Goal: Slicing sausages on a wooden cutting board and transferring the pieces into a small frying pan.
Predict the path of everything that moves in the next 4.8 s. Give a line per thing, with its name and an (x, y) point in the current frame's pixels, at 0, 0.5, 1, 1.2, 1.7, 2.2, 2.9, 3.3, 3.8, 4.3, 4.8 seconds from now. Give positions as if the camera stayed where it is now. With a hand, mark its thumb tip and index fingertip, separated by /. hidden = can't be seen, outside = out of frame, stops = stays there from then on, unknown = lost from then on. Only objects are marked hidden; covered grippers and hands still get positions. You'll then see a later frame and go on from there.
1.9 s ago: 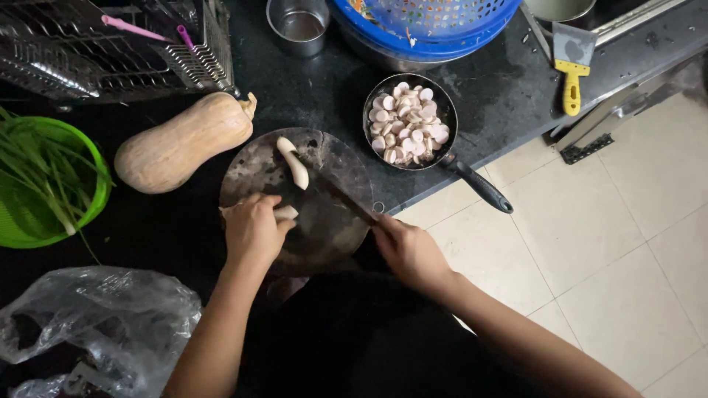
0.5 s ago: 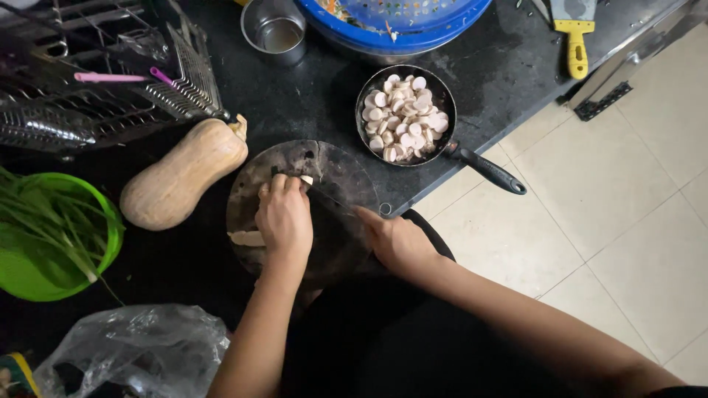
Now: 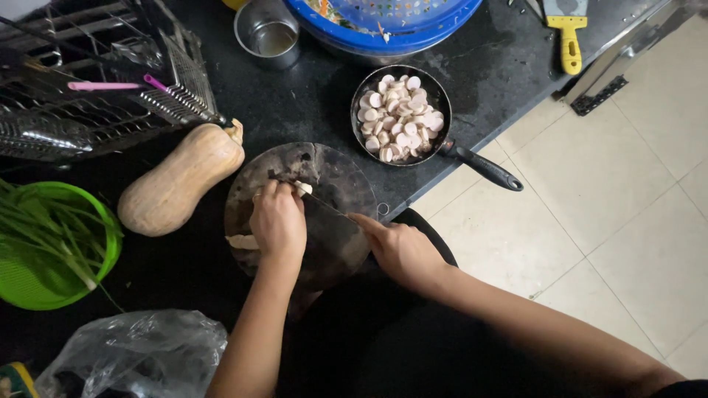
large kitchen knife with wooden handle: (337, 212) (328, 204) (332, 211) (331, 209) (328, 210) (328, 216) (377, 175) (414, 151) (406, 173) (349, 206) (338, 209)
pale sausage: (292, 191) (292, 189) (291, 195) (291, 194) (289, 195) (287, 198) (271, 204) (271, 204) (271, 204) (283, 198) (291, 192)
left hand: (293, 199)/(292, 199) (296, 198)/(295, 196) (292, 198)/(290, 199) (292, 199)/(291, 199) (289, 202)/(287, 203) (287, 205)/(287, 203) (312, 182)/(305, 166) (406, 150)/(394, 135) (400, 114)/(398, 97) (288, 212)/(285, 200) (293, 204)/(289, 197)
right hand: (370, 237)/(354, 218) (349, 225)/(338, 209) (361, 237)/(350, 220) (353, 232)/(341, 216) (354, 237)/(341, 216) (344, 232)/(333, 216) (405, 208)/(395, 181) (430, 191)/(423, 161) (429, 213)/(421, 182) (377, 235)/(362, 208) (374, 237)/(360, 216)

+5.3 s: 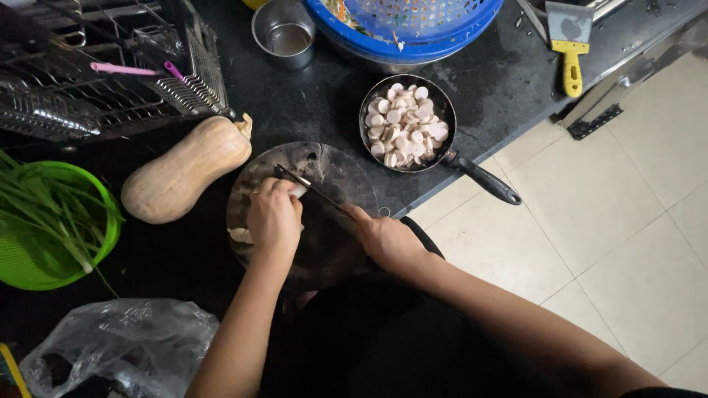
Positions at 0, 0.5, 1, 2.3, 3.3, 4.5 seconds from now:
large kitchen knife with wooden handle: (332, 202) (332, 208) (336, 211) (326, 210) (327, 217) (343, 202)
pale sausage: (295, 190) (294, 192) (293, 192) (288, 198) (281, 200) (295, 199)
left hand: (294, 202)/(293, 195) (294, 203)/(292, 197) (292, 202)/(289, 199) (284, 204)/(285, 199) (280, 207)/(277, 197) (292, 120)/(293, 118)

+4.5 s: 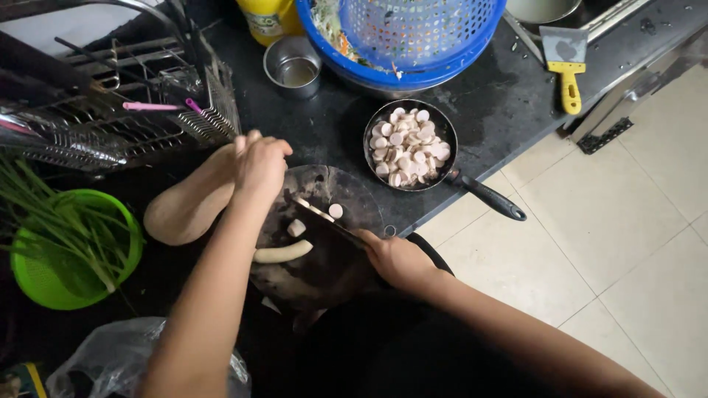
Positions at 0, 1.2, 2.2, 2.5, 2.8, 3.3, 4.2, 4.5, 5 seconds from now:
large kitchen knife with wooden handle: (341, 228) (447, 198) (453, 208) (429, 196) (422, 183) (444, 191) (340, 222) (337, 224) (327, 219)
pale sausage: (297, 228) (297, 228) (297, 228) hidden hidden hidden (300, 207) stops
left hand: (292, 151)/(292, 149) (392, 143)/(391, 129) (418, 149)/(422, 144) (346, 178)/(348, 167) (336, 216)/(339, 203) (364, 150)/(363, 137) (304, 217)/(294, 209) (302, 215)/(302, 210) (305, 218)/(302, 212)
right hand: (369, 251)/(358, 235) (470, 237)/(465, 203) (477, 252)/(477, 222) (450, 237)/(451, 208) (444, 228)/(445, 199) (460, 231)/(459, 210) (371, 251)/(358, 229) (374, 255)/(361, 235) (357, 247)/(347, 230)

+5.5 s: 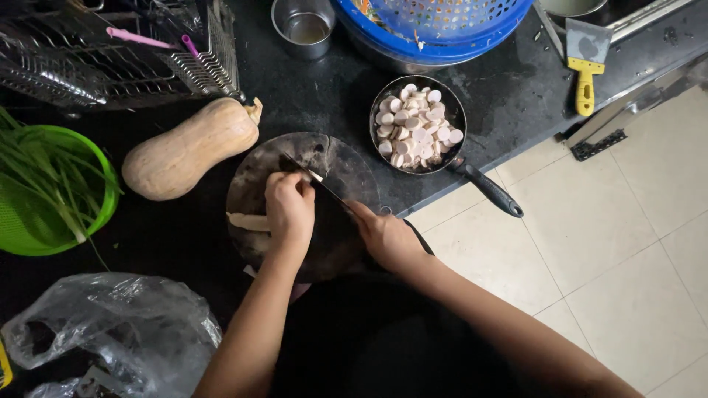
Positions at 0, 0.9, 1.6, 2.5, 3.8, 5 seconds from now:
large kitchen knife with wooden handle: (334, 195) (333, 204) (350, 211) (424, 216) (467, 186) (443, 205)
left hand: (306, 186)/(306, 180) (304, 187)/(303, 186) (304, 187)/(302, 177) (332, 189)/(326, 174) (440, 134)/(439, 131) (361, 149)/(374, 139)
right hand: (356, 222)/(348, 207) (358, 231)/(349, 212) (382, 245)/(370, 223) (452, 261)/(447, 226) (485, 222)/(482, 199) (467, 257)/(466, 229)

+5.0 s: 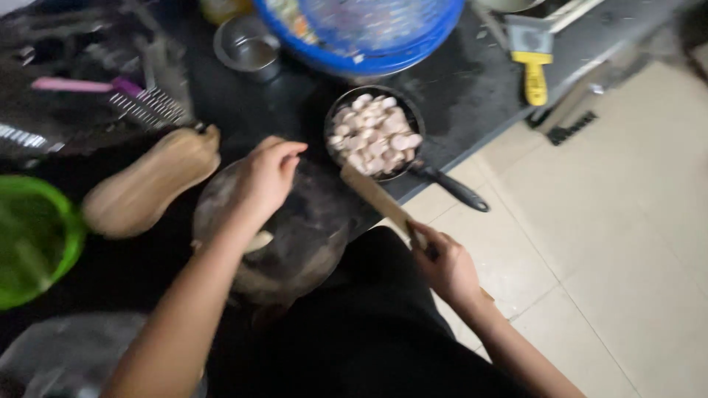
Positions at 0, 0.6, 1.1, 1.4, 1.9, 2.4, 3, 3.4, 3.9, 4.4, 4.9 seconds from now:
large kitchen knife with wooden handle: (387, 206) (305, 208) (285, 249) (289, 251) (277, 244) (282, 253) (277, 246) (282, 249) (326, 214) (357, 187) (410, 165)
pale sausage: (254, 241) (247, 220) (261, 206) (258, 205) (257, 200) (259, 200) (262, 197) stops
left hand: (296, 161)/(306, 150) (254, 242)/(241, 217) (248, 241)/(236, 235) (245, 242)/(240, 239) (242, 242)/(237, 237) (241, 240)/(234, 238) (240, 235)/(233, 233) (244, 237)/(232, 236) (239, 242)/(237, 239) (276, 240)/(272, 236) (373, 143)/(367, 136)
right hand: (415, 254)/(412, 226) (335, 250)/(326, 224) (322, 274)/(308, 255) (327, 278)/(315, 257) (315, 266)/(301, 249) (323, 273)/(307, 254) (311, 266)/(299, 249) (317, 269)/(306, 252) (363, 249)/(356, 223) (379, 231)/(377, 201) (427, 218)/(428, 193)

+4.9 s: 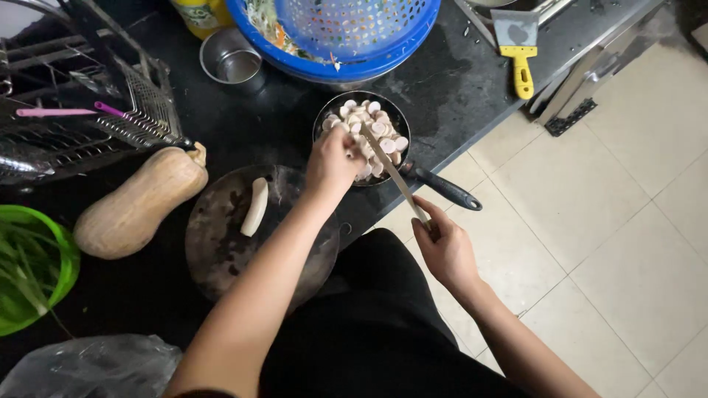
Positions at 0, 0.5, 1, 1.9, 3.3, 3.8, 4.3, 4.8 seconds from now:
large kitchen knife with wooden handle: (394, 174) (350, 198) (305, 223) (295, 221) (297, 224) (290, 223) (294, 230) (291, 224)
left hand: (358, 153)/(351, 146) (267, 212)/(252, 188) (244, 222)/(240, 213) (256, 220)/(250, 212) (255, 214)/(254, 215) (254, 219)/(254, 218) (249, 218)/(245, 218) (246, 219)/(247, 213)
right hand: (415, 226)/(414, 200) (378, 242)/(373, 218) (330, 253)/(323, 232) (327, 255)/(318, 233) (329, 253)/(319, 236) (322, 252)/(313, 233) (329, 262)/(323, 244) (324, 249)/(310, 230)

